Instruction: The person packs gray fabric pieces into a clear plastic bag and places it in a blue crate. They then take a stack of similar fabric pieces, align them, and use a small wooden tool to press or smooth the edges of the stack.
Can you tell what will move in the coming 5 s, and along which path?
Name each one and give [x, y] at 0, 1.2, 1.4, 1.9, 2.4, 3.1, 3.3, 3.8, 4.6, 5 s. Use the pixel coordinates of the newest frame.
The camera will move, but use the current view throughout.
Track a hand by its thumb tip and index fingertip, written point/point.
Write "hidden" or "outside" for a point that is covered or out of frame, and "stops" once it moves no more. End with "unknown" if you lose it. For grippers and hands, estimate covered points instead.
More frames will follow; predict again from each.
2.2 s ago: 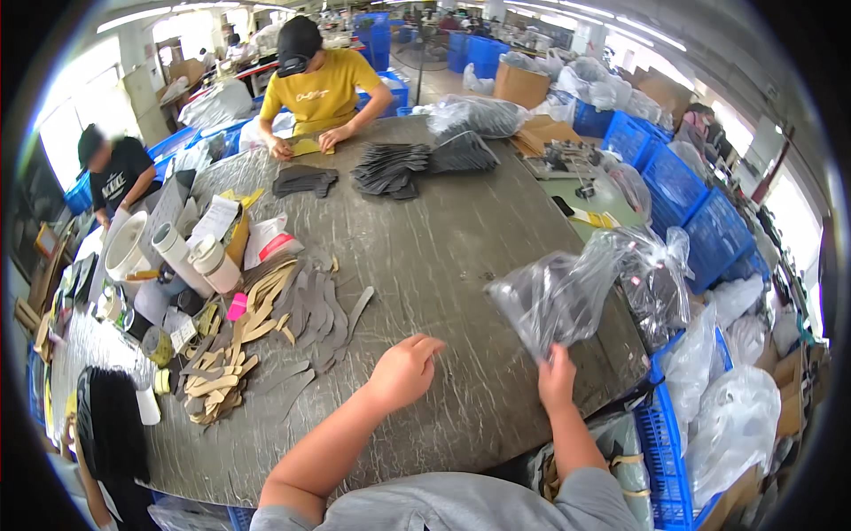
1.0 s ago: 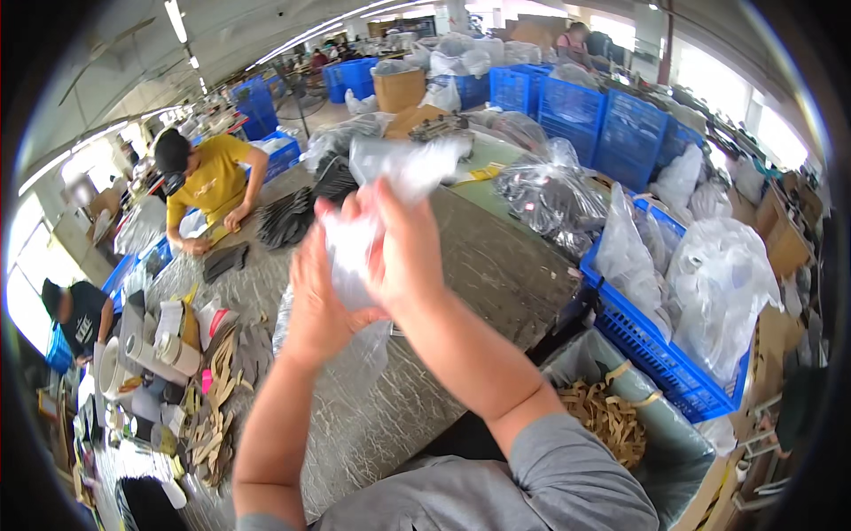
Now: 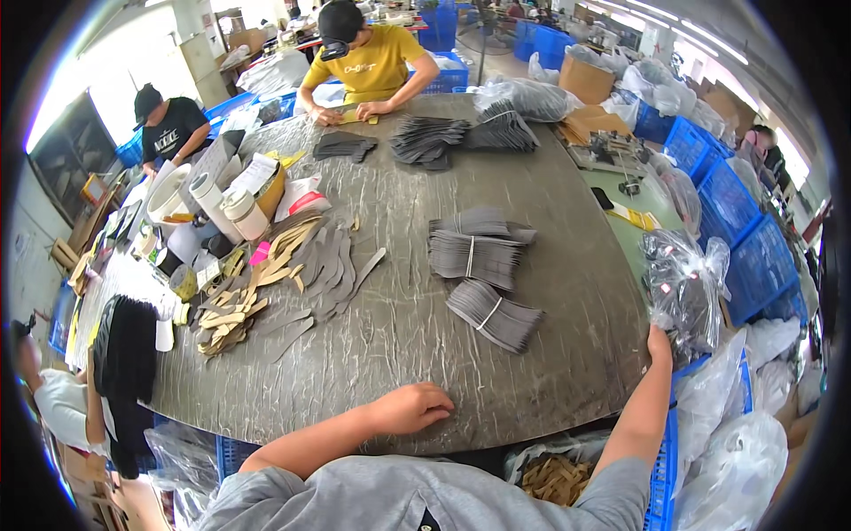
stack of gray fabric pieces: [493, 315] [427, 369] [410, 354] [389, 347] [388, 418] [390, 383] [384, 377] [387, 379] [380, 399] [381, 405]
banded bundle of gray fabric pieces: [473, 256] [473, 256] [473, 256] [473, 256] [473, 256] [473, 256] [473, 256] [486, 243] [470, 241] [470, 241]
banded bundle of gray fabric pieces: [484, 226] [484, 226] [484, 226] [484, 226] [484, 226] [484, 226] [484, 226] [487, 205] stops
white rubber band: [489, 313] [426, 376] [403, 367] [392, 361] [341, 387] [260, 361] stops
left hand: [445, 416]/[451, 406] [395, 380]/[408, 334] [361, 364]/[358, 346] [379, 375]/[377, 373] [319, 371]/[316, 371] [257, 349]/[246, 335] [344, 333]/[343, 295] [476, 247]/[479, 219] [375, 379]/[377, 370] [383, 382]/[383, 371]
right hand: [653, 325]/[653, 332] [437, 403]/[447, 347] [408, 395]/[432, 345] [390, 388]/[410, 346] [409, 451]/[390, 391] [406, 418]/[398, 358] [397, 409]/[396, 351] [387, 407]/[391, 357] [395, 423]/[387, 380] [398, 432]/[390, 389]

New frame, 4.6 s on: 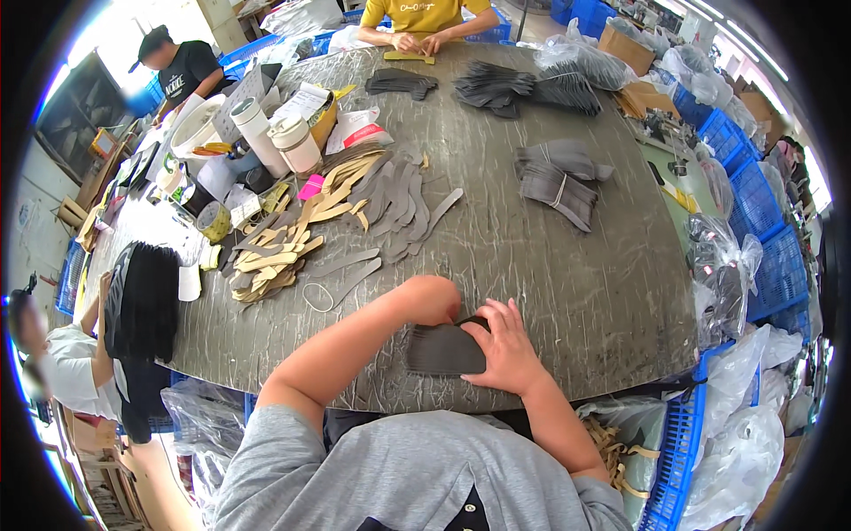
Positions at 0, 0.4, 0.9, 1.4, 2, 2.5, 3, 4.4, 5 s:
stack of gray fabric pieces: [449, 349] [450, 357] [451, 364] [465, 304] [468, 283] [461, 285] [465, 307] [458, 300] [425, 303]
gray fabric piece with brown back: [468, 320] [485, 321] [467, 302] [422, 272] [448, 302] [444, 301] hidden [437, 360] [426, 367]
curved gray strip: [355, 279] [355, 279] [355, 279] [355, 279] [355, 279] [355, 279] [355, 279] [368, 270] [408, 308]
left hand: [446, 328]/[447, 317] [455, 331]/[453, 319] [465, 285]/[461, 271] [408, 258]/[402, 247] [447, 335]/[451, 308] [470, 364]/[466, 326] [458, 332]/[463, 276] [375, 296]/[364, 285] [382, 325]/[377, 313]
right hand: [468, 375]/[467, 329] [469, 385]/[472, 339] [469, 394]/[476, 344] [468, 339]/[490, 284] [467, 312]/[495, 264] [468, 314]/[495, 265] [479, 330]/[472, 270] [450, 378]/[469, 311] [436, 280]/[415, 270]

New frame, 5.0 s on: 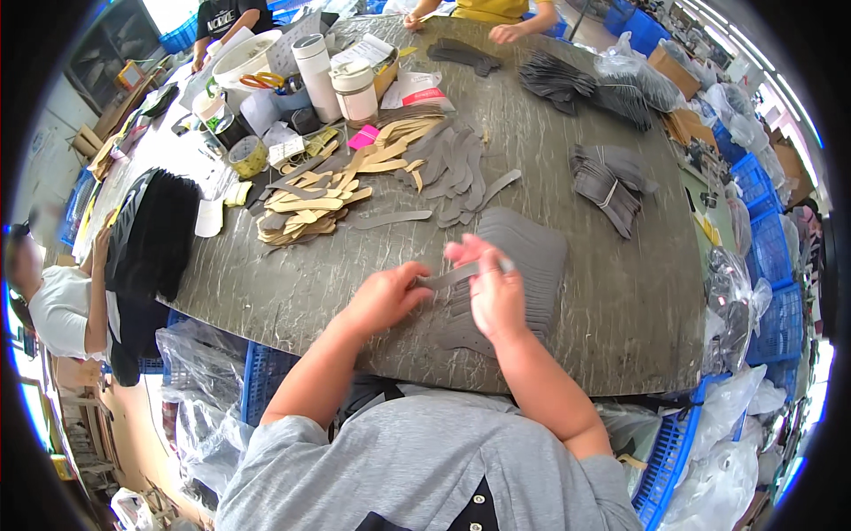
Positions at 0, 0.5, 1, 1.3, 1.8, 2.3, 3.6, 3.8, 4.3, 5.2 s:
curved gray strip: [455, 276] [508, 286] [496, 300] [475, 239] [469, 173] stops
stack of tan-backed gray strips: hidden hidden hidden hidden [309, 234] [310, 229] [356, 296] [361, 298] [375, 300] [364, 311]
left hand: [420, 290]/[416, 276] [371, 279]/[373, 250] [422, 291]/[424, 285] [328, 244]/[324, 240] [279, 247]/[281, 231] [283, 241]/[287, 226] [338, 307]/[336, 278] [344, 310]/[340, 281] [357, 312]/[356, 283] [341, 311]/[340, 297]
right hand: [491, 251]/[469, 238] [559, 269]/[532, 259] [543, 286]/[514, 274] [530, 224]/[505, 222] [350, 268]/[346, 248] [336, 247]/[329, 222] [376, 307]/[377, 290] [379, 307]/[384, 291] [380, 311]/[382, 284] [385, 323]/[386, 308]

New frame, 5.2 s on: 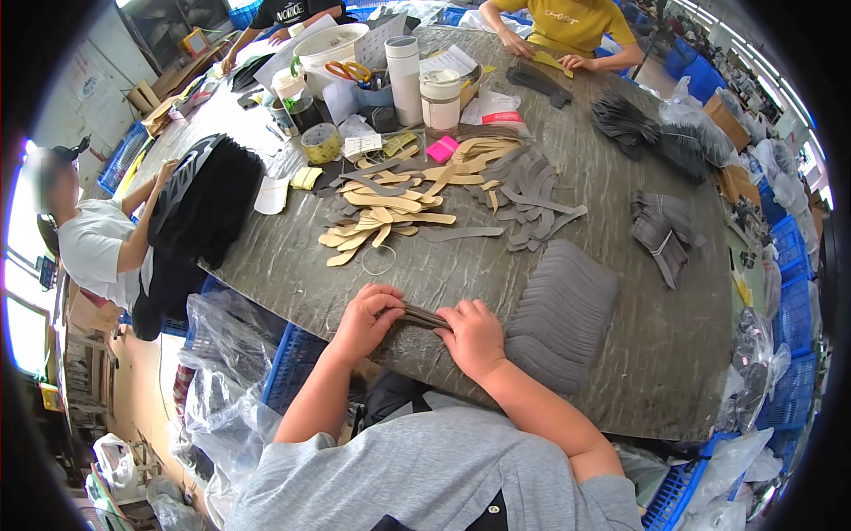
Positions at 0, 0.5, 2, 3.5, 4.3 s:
stack of gray fabric pieces: [564, 315] [564, 315] [563, 302] [578, 304] [578, 304]
stack of tan-backed gray strips: [422, 317] [413, 321] [458, 351] hidden [435, 378]
curved gray adhesive strip: hidden hidden hidden [536, 385] [537, 364]
left hand: [399, 313]/[400, 299] [388, 302]/[390, 302] [471, 276]/[489, 281] [539, 336]/[556, 327] [488, 346]/[484, 348]
right hand: [439, 333]/[444, 319] [435, 327]/[440, 311] [503, 371]/[523, 315] [563, 350]/[561, 350] [576, 381]/[578, 379]

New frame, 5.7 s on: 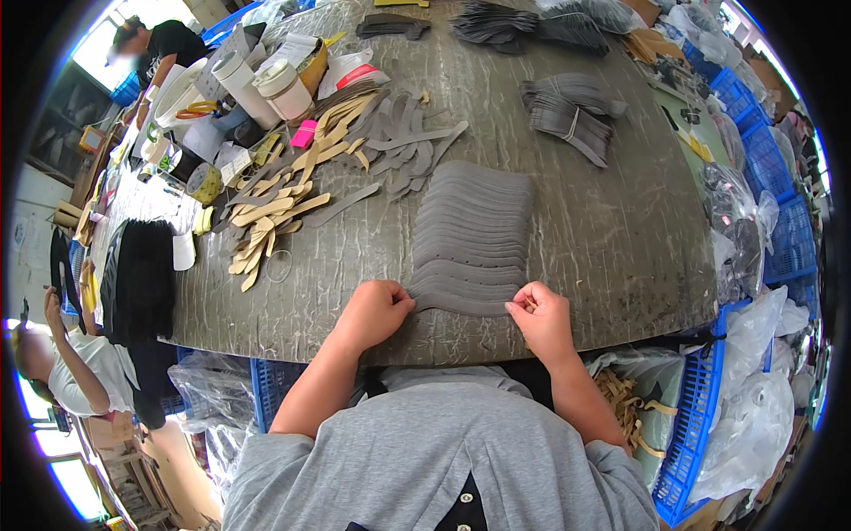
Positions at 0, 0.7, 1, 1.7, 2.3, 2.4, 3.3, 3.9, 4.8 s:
gray fabric piece with brown back: [463, 304] [454, 298] [459, 296] [586, 259] stops
stack of tan-backed gray strips: hidden hidden [380, 366] [371, 330] hidden hidden [360, 357] [363, 352] hidden
curved gray adhesive strip: hidden hidden hidden hidden [446, 327] [435, 346] [470, 297] stops
tan backing paper strip: hidden hidden hidden hidden [476, 359] [480, 352] [538, 314] [533, 295] [530, 288]
left hand: [411, 303]/[404, 304] [414, 300]/[407, 300] [417, 296]/[408, 292] [490, 348]/[485, 272] [466, 308]/[474, 278] [454, 303]/[467, 285] [418, 295]/[414, 296] stops
right hand: [509, 305]/[518, 303] [468, 315]/[457, 295] [495, 302]/[494, 290] [454, 320]/[449, 316] [466, 308]/[457, 307] [473, 297]/[463, 298] [518, 297]/[524, 294] [515, 295]/[522, 292] [513, 288]/[522, 281]

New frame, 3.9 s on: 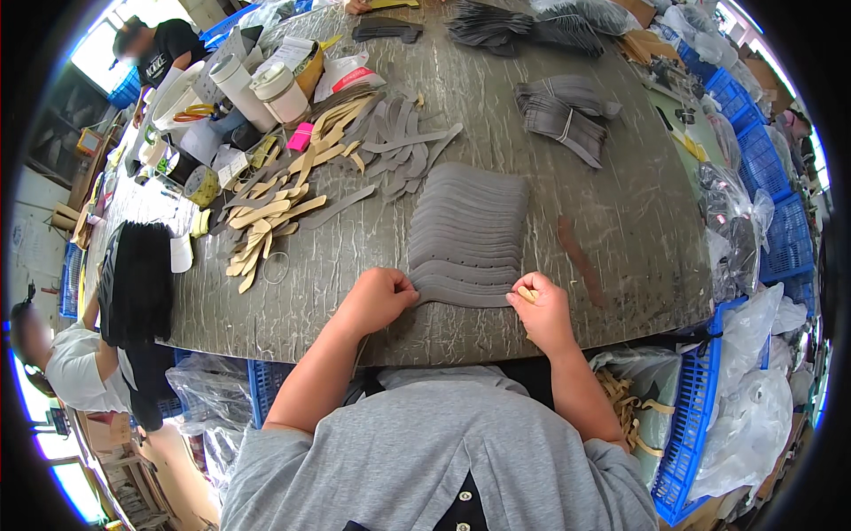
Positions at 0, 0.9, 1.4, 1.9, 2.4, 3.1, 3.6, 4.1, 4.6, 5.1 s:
stack of tan-backed gray strips: [359, 353] hidden hidden hidden hidden hidden hidden [354, 360] [391, 351] [387, 346]
curved gray adhesive strip: [463, 299] [461, 295] [461, 298] [460, 295] [458, 293] [460, 290] [465, 294] [460, 299] [488, 277] [585, 222]
gray fabric piece with brown back: [463, 292] [463, 292] [463, 292] [463, 292] [463, 292] [463, 292] [465, 294] [460, 298] [488, 277] [584, 222]
tan backing paper strip: [528, 295] [525, 288] [524, 294] [561, 292] [555, 295] [527, 313] [529, 309] [524, 329] [580, 291] [642, 258]
left hand: [414, 297]/[407, 297] [414, 295]/[408, 295] [415, 296]/[409, 293] [414, 296]/[409, 294] [414, 295]/[409, 294] [414, 294]/[406, 291] [406, 297]/[401, 293] [400, 302]/[392, 302] [425, 283]/[425, 263] [413, 287]/[415, 271]
right hand: [509, 296]/[517, 292] [507, 288]/[516, 281] [508, 291]/[517, 291] [506, 288]/[516, 289] [498, 298]/[495, 288] [468, 325]/[466, 288] [504, 309]/[519, 278] [514, 304]/[510, 290] [516, 297]/[525, 268] [585, 243]/[603, 222]

